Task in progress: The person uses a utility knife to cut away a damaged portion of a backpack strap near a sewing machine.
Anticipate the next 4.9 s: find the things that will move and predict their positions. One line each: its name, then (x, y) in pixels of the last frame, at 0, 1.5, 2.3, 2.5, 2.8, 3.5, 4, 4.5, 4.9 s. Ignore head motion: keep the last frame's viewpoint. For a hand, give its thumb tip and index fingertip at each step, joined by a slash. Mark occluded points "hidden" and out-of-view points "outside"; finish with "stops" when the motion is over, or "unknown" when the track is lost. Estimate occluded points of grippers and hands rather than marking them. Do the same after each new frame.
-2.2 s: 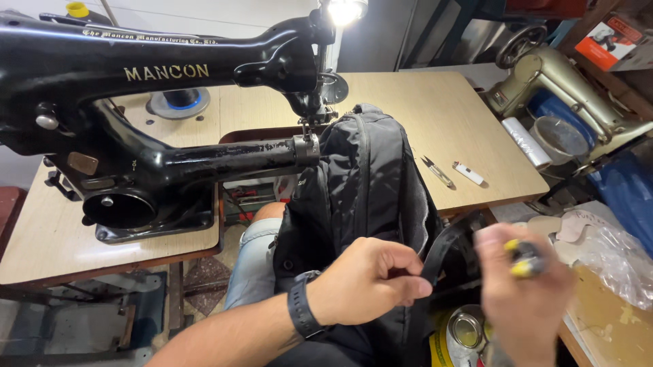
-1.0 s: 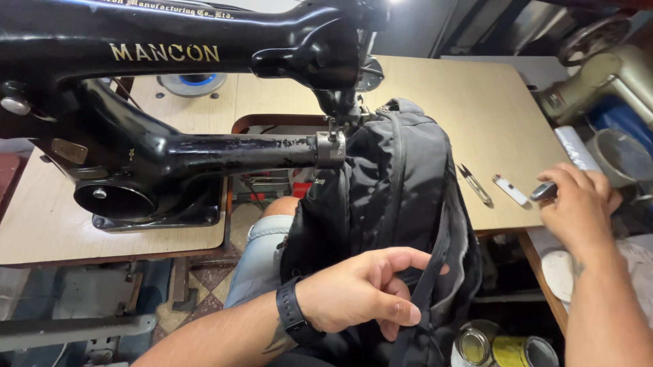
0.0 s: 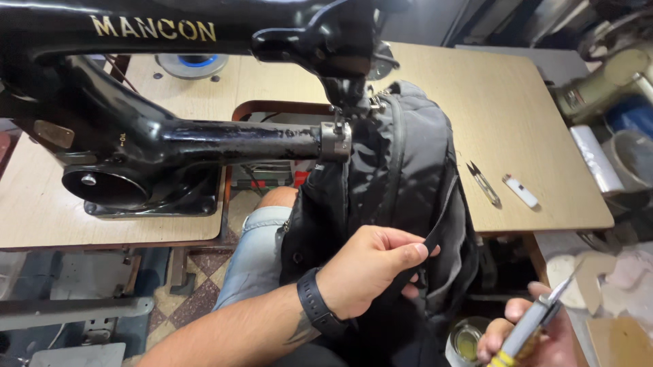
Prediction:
grey and yellow utility knife: (529, 324) (459, 309) outside outside (468, 349) (567, 211) (548, 179) stops
black backpack: (386, 209) (386, 209) (386, 209) (386, 209) (386, 209) (386, 209) (377, 198) (368, 211) (369, 214)
black fabric strip: (424, 250) (444, 268) (445, 279) (455, 285) (450, 288) (344, 284) (416, 284) (364, 237) (363, 216)
left hand: (426, 251)/(438, 249) (441, 269)/(443, 273) (439, 280)/(440, 286) (450, 284)/(454, 291) (446, 282)/(449, 289) (383, 277)/(382, 272) (441, 280)/(421, 279) (375, 227)/(386, 230) (369, 225)/(380, 213)
right hand: (561, 309)/(539, 292) (465, 300)/(441, 291) outside (557, 316)/(584, 324) (436, 314)/(452, 302) (583, 181)/(589, 179) (508, 184)/(503, 180) (394, 245)/(397, 245) (373, 253)/(372, 263)

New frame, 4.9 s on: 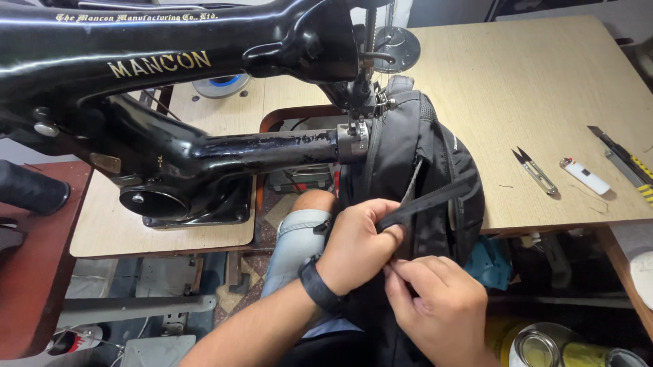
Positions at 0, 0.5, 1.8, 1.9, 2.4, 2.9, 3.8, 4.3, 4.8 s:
grey and yellow utility knife: (626, 163) (626, 163) (626, 163) (626, 163) (626, 163) (571, 173) (475, 189) (468, 191) (474, 187)
black fabric strip: (393, 219) (400, 230) (403, 171) stops
left hand: (399, 228)/(412, 216) (408, 231)/(423, 216) (427, 169)/(425, 186) (429, 170)/(423, 186) (438, 185)/(438, 176) (432, 184)/(435, 181) (436, 178)/(433, 184) (436, 181)/(437, 185) (433, 185)/(439, 181)
right hand: (402, 260)/(402, 270) (447, 222)/(454, 215) (433, 201)/(430, 183) (430, 207)/(431, 196) (442, 174)/(438, 154) (573, 154)/(567, 141) (480, 199)/(474, 196) (473, 192)/(467, 197) (441, 182)/(477, 204)

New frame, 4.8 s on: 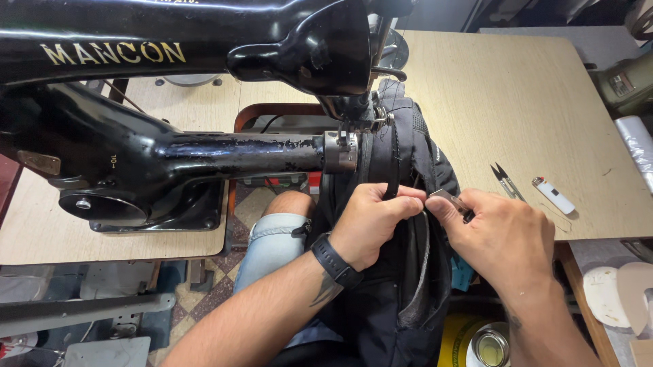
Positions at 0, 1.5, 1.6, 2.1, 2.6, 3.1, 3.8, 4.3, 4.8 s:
grey and yellow utility knife: (461, 208) (442, 206) (444, 210) (446, 205) (452, 200) (454, 205) (457, 213) (462, 208) (435, 249)
black fabric strip: (392, 189) (391, 189) (394, 186) (378, 178) (373, 175) (374, 177) (386, 186) (386, 179) (376, 177)
left hand: (420, 203)/(427, 199) (421, 202)/(425, 194) (411, 205)/(426, 196) (399, 202)/(425, 187) (395, 203)/(423, 188) (398, 204)/(424, 188) (426, 194)/(427, 197) (425, 193)/(427, 204) (423, 188)/(423, 204)
right hand: (430, 201)/(460, 223) (442, 208)/(441, 205) (447, 209)/(444, 208) (441, 207)/(437, 212) (454, 201)/(450, 217) (429, 191)/(452, 224) (456, 216)/(448, 213) (454, 211)/(450, 215) (427, 248)/(462, 269)

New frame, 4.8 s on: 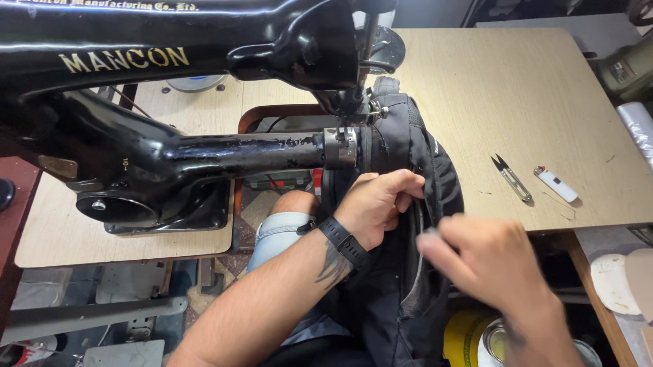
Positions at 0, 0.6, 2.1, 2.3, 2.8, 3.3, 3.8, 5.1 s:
grey and yellow utility knife: (433, 234) (439, 211) (447, 205) (441, 218) (447, 210) (460, 218) (458, 215) (455, 213)
black fabric strip: (375, 169) (385, 173) (388, 174) (385, 173) (387, 176) (388, 180) (387, 178) (398, 181)
left hand: (421, 178)/(422, 193) (424, 186)/(421, 197) (424, 189)/(419, 204) (422, 190)/(418, 204) (425, 190)/(423, 203) (425, 191)/(425, 203) (424, 189)/(419, 202) (432, 198)/(429, 214)
right hand: (427, 236)/(462, 256) (451, 212)/(446, 213) (431, 206)/(457, 221) (430, 220)/(466, 241) (434, 215)/(454, 227) (447, 224)/(450, 227) (432, 209)/(441, 189) (441, 216)/(459, 225)

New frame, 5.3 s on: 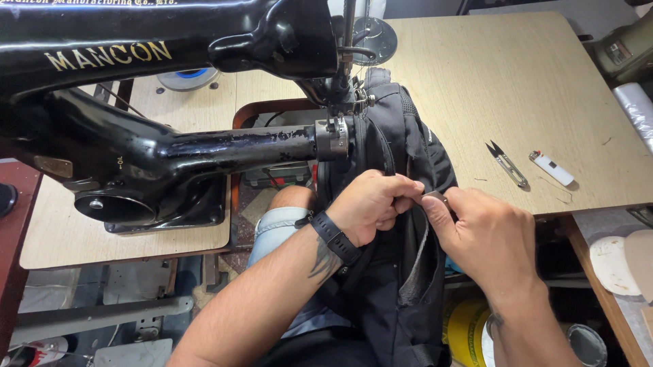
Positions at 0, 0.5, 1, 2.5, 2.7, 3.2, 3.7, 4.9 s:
grey and yellow utility knife: (442, 201) (494, 269) (443, 228) hidden (504, 286) (452, 224) (449, 223) hidden
black fabric strip: (389, 168) (401, 189) (396, 184) (394, 183) (410, 200) (401, 197) (394, 191) (402, 208)
left hand: (422, 186)/(412, 200) (437, 201)/(423, 218) (427, 197)/(423, 207) (426, 197)/(417, 212) (448, 217)/(425, 236) (434, 211)/(419, 224) (427, 210)/(430, 218) (435, 220)/(431, 234)
right hand: (428, 201)/(462, 226) (502, 245)/(471, 251) (452, 229)/(449, 224) (567, 323)/(564, 325) (498, 286)/(484, 290) (459, 233)/(460, 248) (457, 233)/(453, 238) outside/(458, 340)

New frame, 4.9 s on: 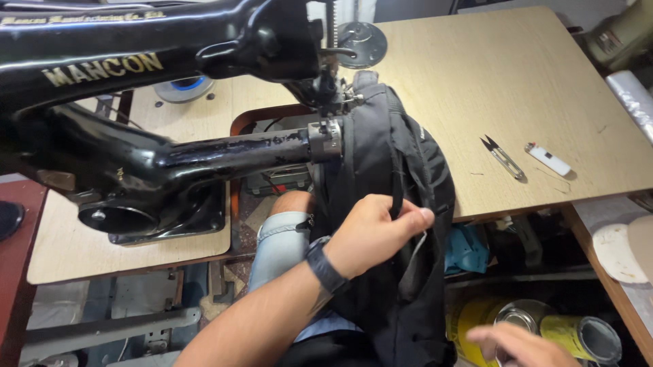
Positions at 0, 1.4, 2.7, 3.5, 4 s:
grey and yellow utility knife: hidden hidden (460, 237) (445, 237) (451, 224)
right hand: (483, 365)/(462, 337) (435, 301)/(443, 303) (464, 242)/(457, 245) (452, 241)/(450, 246) (450, 229)/(455, 238)

